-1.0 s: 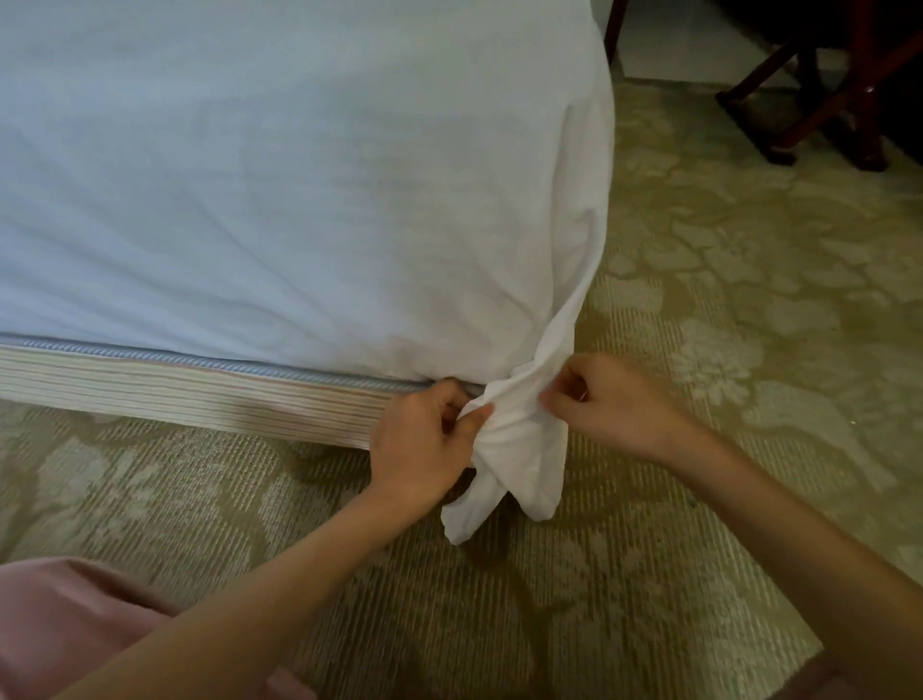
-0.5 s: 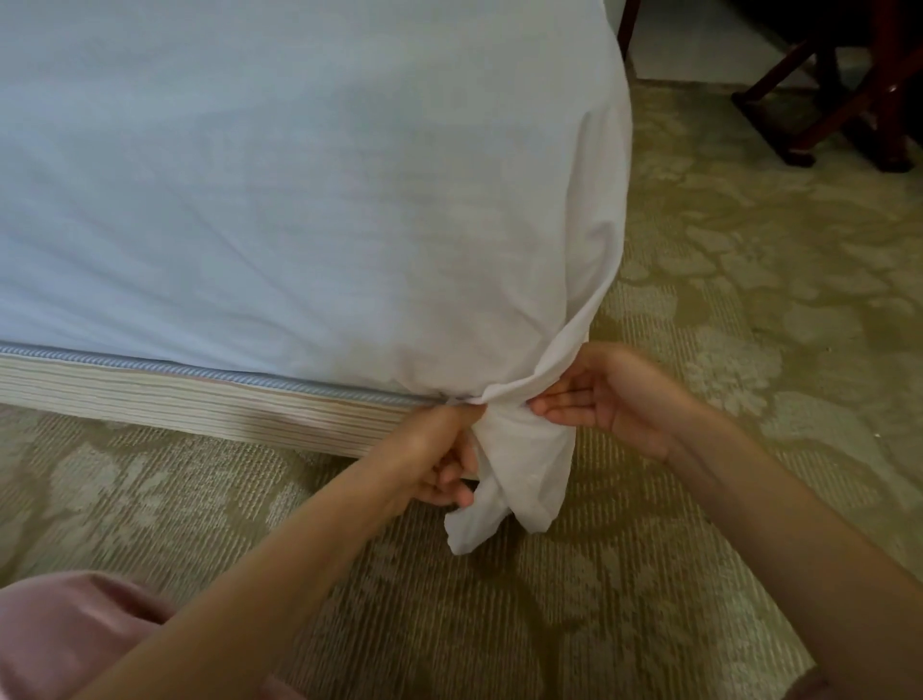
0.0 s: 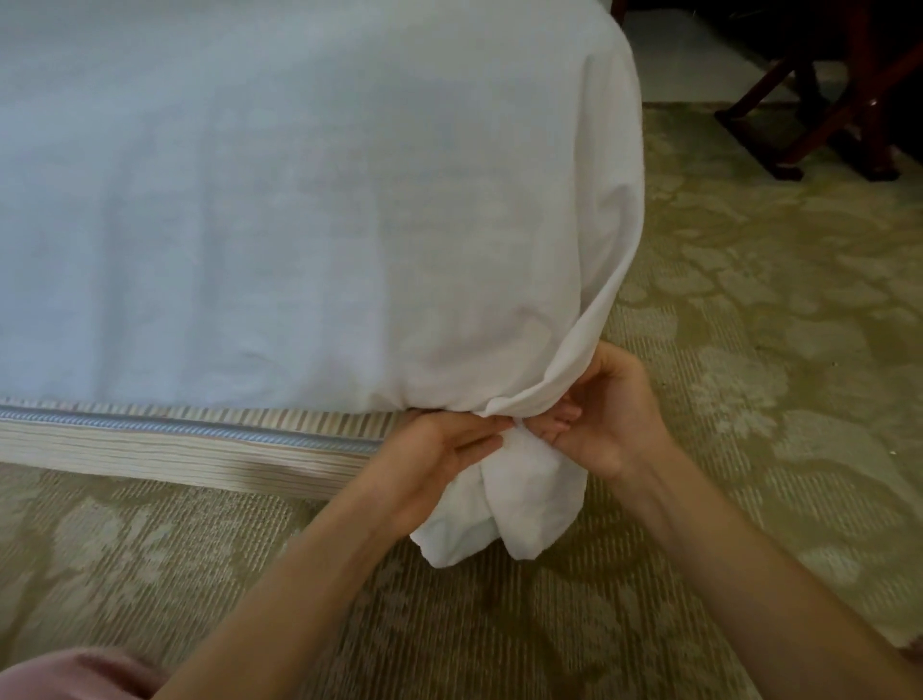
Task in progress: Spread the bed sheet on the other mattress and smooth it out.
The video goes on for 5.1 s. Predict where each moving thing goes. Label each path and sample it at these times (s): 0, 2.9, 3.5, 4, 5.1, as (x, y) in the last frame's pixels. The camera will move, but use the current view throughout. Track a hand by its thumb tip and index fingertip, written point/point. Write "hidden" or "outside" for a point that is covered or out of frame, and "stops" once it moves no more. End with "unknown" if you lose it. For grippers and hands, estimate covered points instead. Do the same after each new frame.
white bed sheet: (346, 224) (243, 186) (293, 155) (447, 140) (448, 134)
left hand: (503, 420)/(510, 393) (595, 481)/(601, 494) (647, 398)/(646, 371) (611, 295)/(591, 276) (582, 259)/(583, 242)
right hand: (561, 384)/(562, 360) (587, 322)/(560, 335) (523, 68)/(494, 48) (586, 284)/(571, 285) (682, 276)/(681, 273)

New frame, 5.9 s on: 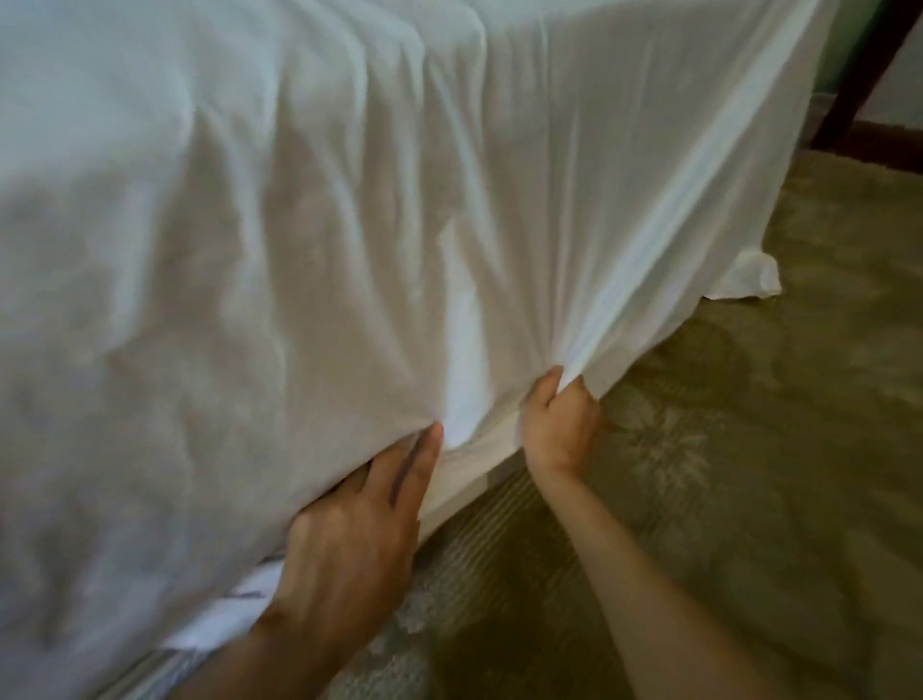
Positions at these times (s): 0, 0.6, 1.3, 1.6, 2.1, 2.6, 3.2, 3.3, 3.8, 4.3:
white bed sheet: (346, 245) (344, 242) (258, 261) (235, 281) (240, 263) (327, 228) (484, 191) (498, 180) (473, 198) (367, 214)
left hand: (410, 513)/(425, 437) (470, 388)/(474, 348) (391, 613)/(352, 512) (384, 520)/(338, 451) (432, 490)/(353, 460) (476, 448)/(384, 438) (502, 417)/(399, 416) (502, 423)/(401, 417) (504, 426)/(389, 410) (387, 469)/(391, 451)
right hand: (562, 367)/(548, 389) (555, 360)/(539, 387) (495, 408)/(508, 431) (494, 424)/(516, 467) (493, 316)/(523, 317) (673, 308)/(666, 329) (648, 178)/(638, 188) (652, 185)/(644, 202) (650, 180)/(640, 199) (549, 369)/(535, 378)

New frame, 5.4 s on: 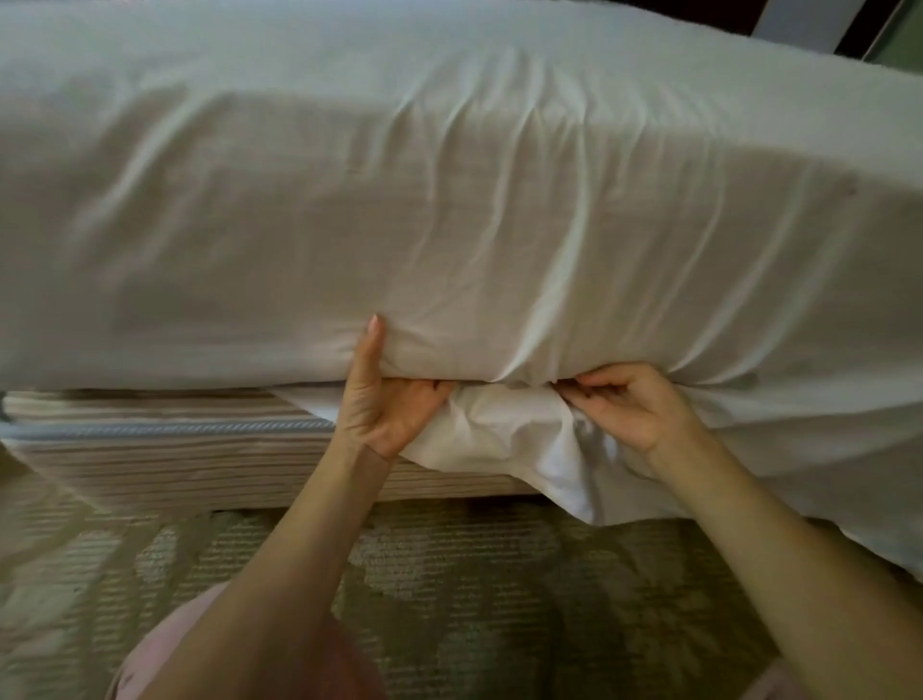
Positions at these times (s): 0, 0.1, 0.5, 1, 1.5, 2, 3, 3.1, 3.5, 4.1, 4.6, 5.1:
white bed sheet: (476, 231) (466, 221) (459, 228) (469, 229) (450, 228) (444, 222) (761, 245) (797, 258) (902, 278) (870, 273) (788, 254) (781, 248)
left hand: (392, 305)/(435, 297) (396, 302)/(433, 287) (431, 326)/(460, 337) (461, 414)/(479, 394) (466, 396)/(462, 328) (276, 349)/(330, 321) (833, 388)/(837, 391) (855, 388)/(861, 389) (869, 395)/(888, 378) (871, 397)/(911, 401) (873, 393)/(855, 395) (826, 421)/(775, 442)

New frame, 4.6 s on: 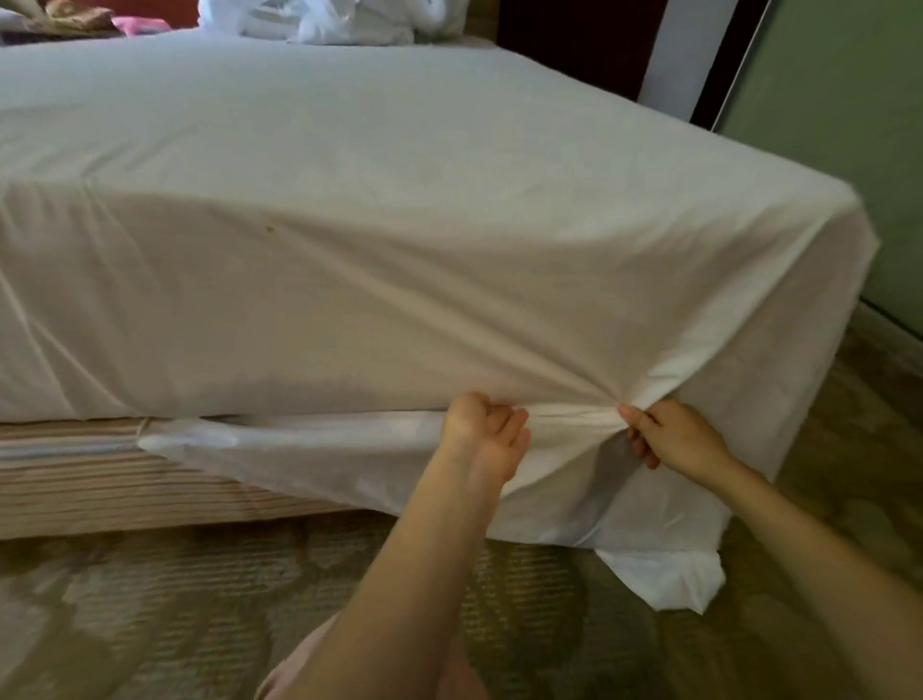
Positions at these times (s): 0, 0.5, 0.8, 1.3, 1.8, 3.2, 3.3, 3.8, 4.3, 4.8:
white bed sheet: (433, 274) (423, 268) (446, 269) (455, 276) (460, 265) (469, 264) (464, 262) (448, 254) (454, 255) (460, 272)
left hand: (490, 407)/(507, 410) (452, 437)/(436, 460) (440, 429)/(433, 442) (394, 362)/(416, 398) (418, 326)/(422, 339) (432, 362)/(424, 368) (410, 340)/(417, 346) (401, 347)/(431, 361) (500, 366)/(538, 363) (558, 351)/(568, 347)
right hand: (619, 404)/(631, 444) (620, 408)/(632, 448) (615, 402)/(627, 441) (603, 390)/(590, 395) (615, 328)/(590, 326) (609, 335)/(594, 321) (611, 335)/(594, 319) (605, 333)/(595, 321) (583, 360)/(583, 368) (586, 493)/(584, 497)

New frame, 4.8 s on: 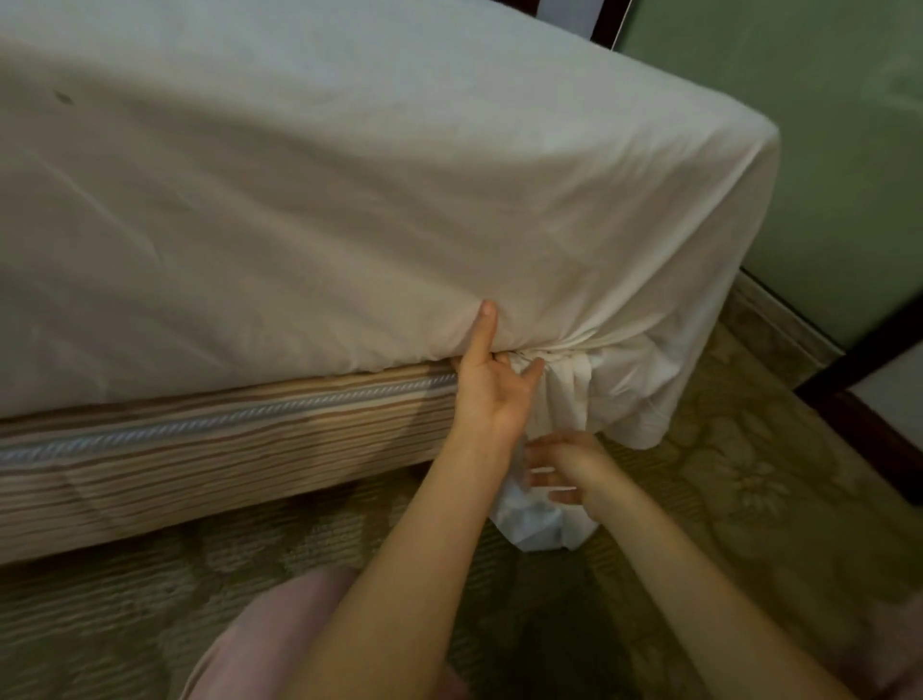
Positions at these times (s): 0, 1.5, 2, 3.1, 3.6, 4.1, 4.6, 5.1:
white bed sheet: (375, 209) (584, 147) (558, 173) (541, 164) (561, 167) (536, 188) (525, 192) (528, 197)
left hand: (499, 302)/(501, 297) (617, 340)/(634, 320) (605, 352)/(588, 325) (695, 268)/(675, 302) (700, 311)/(707, 341) (649, 293)/(632, 297) (636, 302)/(616, 308) (605, 316)/(574, 341)
right hand: (524, 449)/(521, 453) (672, 320)/(705, 279) (694, 304)/(701, 306) (641, 367)/(646, 376) (744, 218)/(738, 250) (701, 245)/(691, 277) (629, 354)/(616, 348) (670, 317)/(635, 330)

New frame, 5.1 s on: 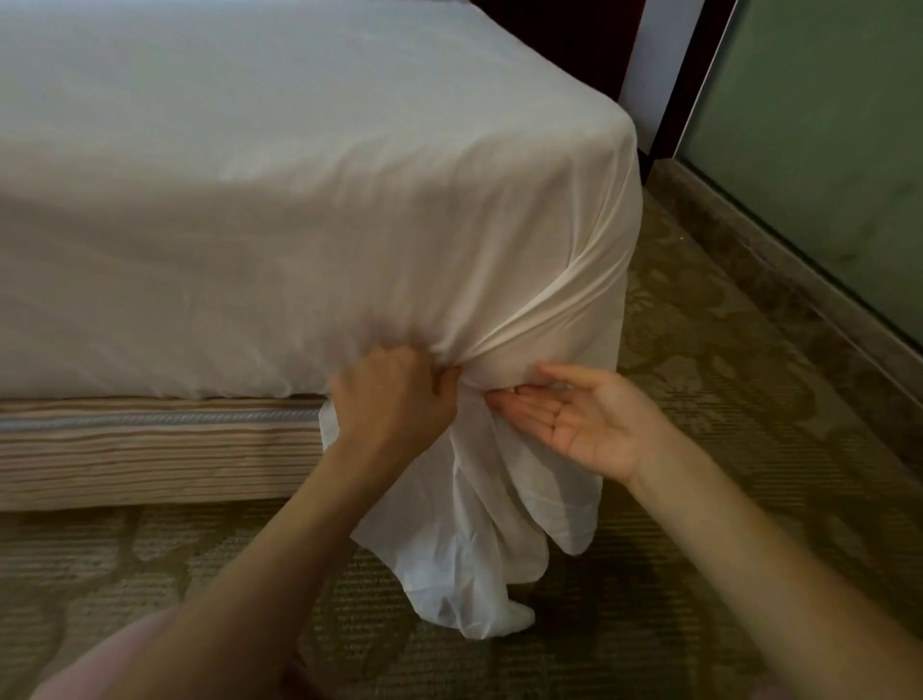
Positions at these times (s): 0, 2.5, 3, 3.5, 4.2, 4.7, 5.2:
white bed sheet: (325, 224) hidden hidden (272, 194) (289, 200) (308, 195) (330, 198)

